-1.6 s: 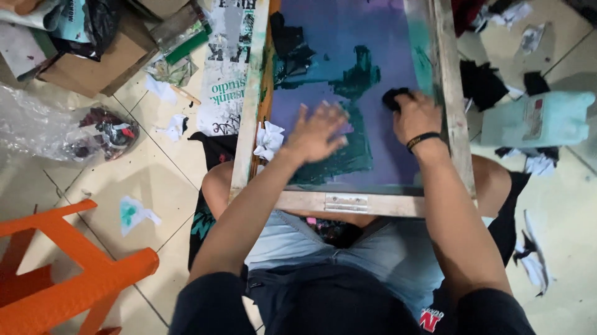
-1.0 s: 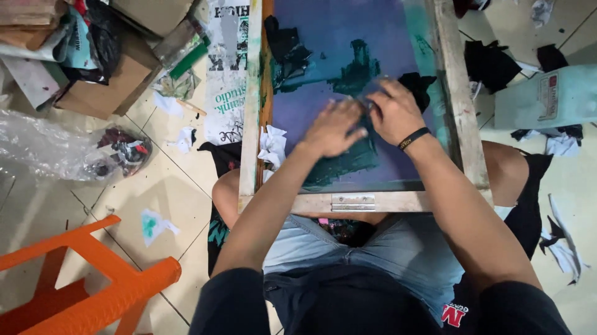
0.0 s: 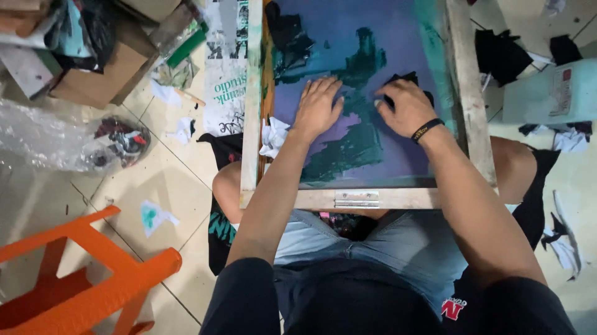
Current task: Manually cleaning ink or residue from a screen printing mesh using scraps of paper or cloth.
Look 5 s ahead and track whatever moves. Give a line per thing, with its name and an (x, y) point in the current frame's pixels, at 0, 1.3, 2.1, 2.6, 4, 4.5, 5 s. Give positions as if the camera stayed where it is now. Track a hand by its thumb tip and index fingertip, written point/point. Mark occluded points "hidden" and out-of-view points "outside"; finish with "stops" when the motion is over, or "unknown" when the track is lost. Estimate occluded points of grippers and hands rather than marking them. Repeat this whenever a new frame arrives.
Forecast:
left hand: (342, 97)/(341, 83) (303, 112)/(305, 117) (303, 121)/(310, 115) (310, 116)/(312, 120) (321, 126)/(322, 104) stops
right hand: (380, 100)/(376, 92) (324, 153)/(321, 147) (327, 154)/(330, 148) (332, 149)/(327, 147) (327, 150)/(318, 148) (323, 155)/(321, 152) (324, 154)/(325, 152)

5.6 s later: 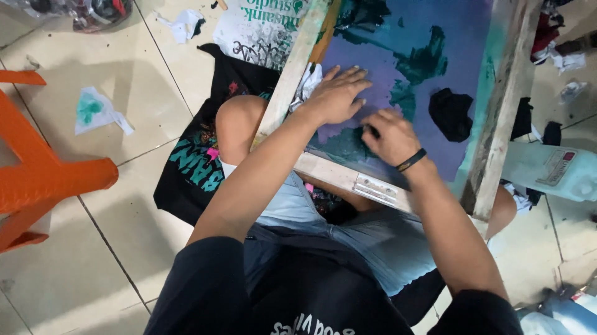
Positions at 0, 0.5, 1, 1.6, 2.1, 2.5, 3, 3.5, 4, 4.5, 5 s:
left hand: (365, 101)/(369, 85) (364, 100)/(370, 82) (364, 102)/(366, 85) (363, 99)/(370, 84) (363, 100)/(369, 85) (361, 103)/(367, 86) (361, 102)/(368, 87) (359, 103)/(367, 86) (353, 106)/(359, 99) (349, 132)/(349, 126) (347, 127)/(344, 127)
right hand: (363, 130)/(363, 123) (357, 133)/(354, 129) (358, 134)/(356, 128) (360, 134)/(354, 128) (368, 129)/(368, 125) (360, 134)/(356, 133) (352, 125)/(354, 119) (354, 128)/(352, 123) (377, 123)/(373, 115) (375, 119)/(373, 114) (364, 129)/(361, 123)

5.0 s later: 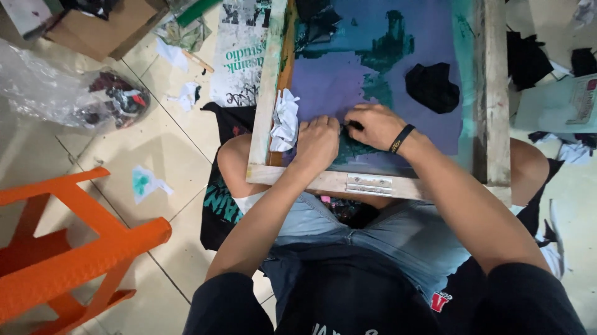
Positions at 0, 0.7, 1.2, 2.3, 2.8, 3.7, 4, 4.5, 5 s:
right hand: (350, 129)/(346, 125) (354, 114)/(352, 112) (350, 126)/(348, 124) (350, 120)/(344, 117) (371, 94)/(365, 91) (356, 119)/(354, 115) (341, 135)/(341, 131) (344, 134)/(342, 133) (368, 92)/(365, 94)

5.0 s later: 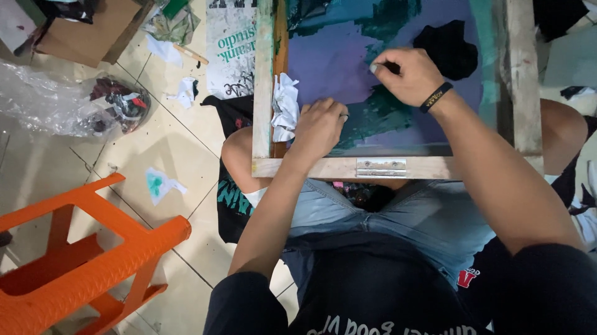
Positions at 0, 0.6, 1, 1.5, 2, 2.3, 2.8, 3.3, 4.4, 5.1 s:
left hand: (343, 117)/(344, 116) (338, 119)/(340, 119) (337, 121)/(344, 110) (323, 107)/(336, 98) (325, 106)/(340, 100) (326, 105)/(330, 95) (335, 123)/(345, 111) (329, 118)/(340, 117) (331, 112)/(334, 117) (328, 66)/(306, 82)
right hand: (374, 66)/(371, 67) (360, 104)/(355, 103) (361, 96)/(355, 90) (358, 97)/(350, 83) (348, 99)/(343, 94) (358, 92)/(340, 81) (363, 74)/(362, 74) (365, 74)/(361, 70) (369, 75)/(364, 72) (359, 85)/(380, 91)

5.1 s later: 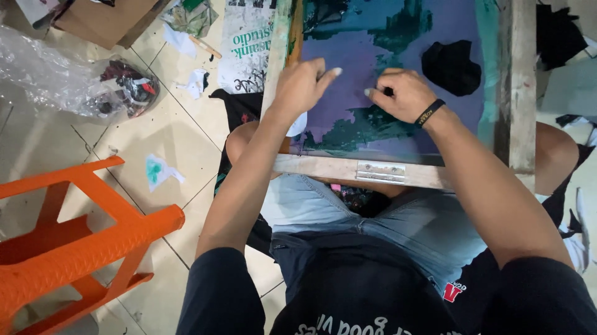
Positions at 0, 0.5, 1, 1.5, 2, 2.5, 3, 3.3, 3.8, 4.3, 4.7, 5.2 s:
crumpled white cloth scrap: (298, 123) (297, 98) (300, 99) (298, 87) (300, 84) (309, 115) (314, 116) (315, 118) stops
left hand: (339, 70)/(316, 84) (317, 118)/(322, 90) (316, 129)/(311, 83) (310, 109)/(310, 85) (313, 110)/(313, 87) (327, 83)/(325, 69) (327, 83)/(330, 76) stops
right hand: (367, 92)/(386, 99) (355, 127)/(350, 119) (348, 135)/(329, 132) (341, 141)/(323, 135) (335, 138)/(325, 135) (335, 138)/(331, 134) (339, 134)/(326, 128) (335, 140)/(331, 138) (331, 133)/(328, 131) (337, 124)/(330, 124) (368, 96)/(351, 88) (356, 109)/(358, 101)

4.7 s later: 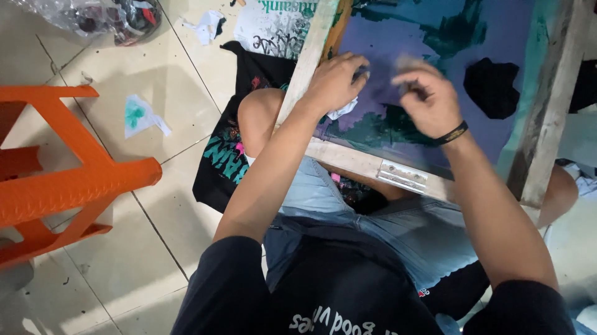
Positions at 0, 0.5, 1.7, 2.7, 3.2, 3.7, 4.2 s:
black cloth scrap: (492, 87) (492, 87) (492, 87) (492, 87) (492, 87) (492, 87) (517, 87)
crumpled white cloth scrap: (343, 106) (344, 107) (357, 69) (365, 71) (364, 66) (364, 55) (374, 43)
left hand: (367, 73)/(369, 64) (366, 74)/(368, 65) (332, 32)/(341, 29) (353, 52)/(360, 47) (359, 57)/(365, 55) (363, 64)/(371, 60) (374, 71)/(383, 66)
right hand: (407, 95)/(392, 82) (389, 105)/(393, 97) (347, 136)/(333, 127) (348, 129)/(332, 126) (357, 118)/(335, 117) (342, 136)/(337, 103) (426, 85)/(439, 60)

